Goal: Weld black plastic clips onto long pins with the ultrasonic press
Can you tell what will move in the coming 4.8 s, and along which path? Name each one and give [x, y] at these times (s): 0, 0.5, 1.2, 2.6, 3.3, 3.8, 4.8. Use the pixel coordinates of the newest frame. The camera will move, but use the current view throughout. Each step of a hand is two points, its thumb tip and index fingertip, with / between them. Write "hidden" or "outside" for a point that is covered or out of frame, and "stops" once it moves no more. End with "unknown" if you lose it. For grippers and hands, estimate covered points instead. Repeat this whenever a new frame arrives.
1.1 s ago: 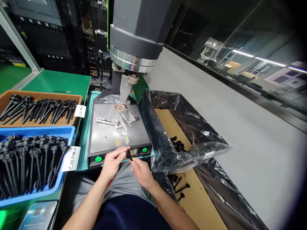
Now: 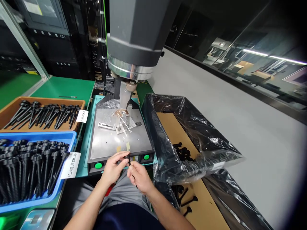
long black plastic pin: [131, 167] [137, 159] [125, 146] hidden [121, 120] stops
clear plastic film sheet: [122, 121] [122, 121] [117, 122] [116, 118] [115, 119] [115, 123] [117, 124]
left hand: [127, 159]/[130, 155] [116, 142]/[117, 140] [118, 127]/[115, 125] [115, 121]/[107, 111] [111, 123]/[103, 113] [108, 127]/[101, 117] [106, 132]/[99, 120]
right hand: [129, 164]/[128, 170] [135, 143]/[131, 144] [126, 130]/[124, 128] [122, 112]/[120, 110] [128, 113]/[126, 109] [129, 129]/[128, 121] [137, 124]/[136, 124]

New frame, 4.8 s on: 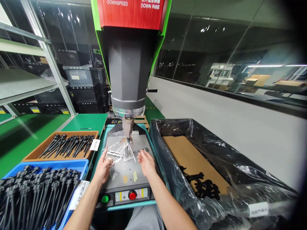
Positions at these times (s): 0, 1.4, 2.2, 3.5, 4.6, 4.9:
long black plastic pin: [128, 148] [128, 148] [128, 148] [128, 148] [128, 141] [128, 144]
left hand: [113, 159]/[108, 148] [106, 169]/[101, 164] [104, 198]/[98, 186] [122, 166]/[118, 161] [123, 160]/[115, 148] [119, 159]/[112, 148]
right hand: [141, 151]/[141, 151] [151, 159]/[151, 159] [159, 191]/[162, 179] [160, 186]/[161, 181] [128, 141]/[128, 137] [130, 143]/[130, 141]

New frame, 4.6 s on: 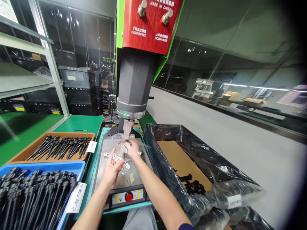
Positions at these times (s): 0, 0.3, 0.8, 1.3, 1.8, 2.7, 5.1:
long black plastic pin: [127, 143] [128, 145] [133, 191] [128, 183] [121, 181] hidden hidden
left hand: [124, 159]/[114, 149] [121, 159]/[111, 149] [119, 173]/[112, 167] [128, 193]/[128, 189] [123, 193]/[124, 190] [43, 212]/[42, 211] unknown
right hand: [126, 143]/[126, 139] [130, 144]/[129, 143] [132, 180]/[131, 173] [128, 176]/[129, 170] [119, 183]/[120, 180] [117, 188]/[117, 186] unknown

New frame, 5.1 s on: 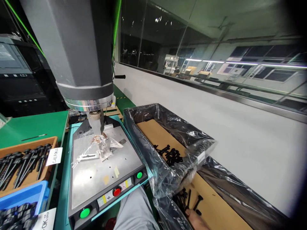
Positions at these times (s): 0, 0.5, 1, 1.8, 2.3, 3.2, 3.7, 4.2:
long black plastic pin: hidden hidden [196, 210] [114, 195] [114, 191] [127, 192] [102, 165] [101, 144]
small black plastic clip: hidden [109, 197] [110, 188] [111, 193] [112, 187] hidden hidden hidden
clear plastic film sheet: [100, 146] [100, 146] [100, 146] [100, 146] [100, 146] [100, 146] [97, 154] [95, 152]

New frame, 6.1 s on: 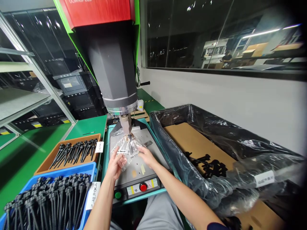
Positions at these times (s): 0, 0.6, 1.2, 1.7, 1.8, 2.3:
left hand: [123, 154]/[119, 147] [120, 169]/[116, 165] [117, 195]/[107, 188] [113, 195]/[108, 188] [113, 194]/[108, 188] [125, 163]/[121, 160]

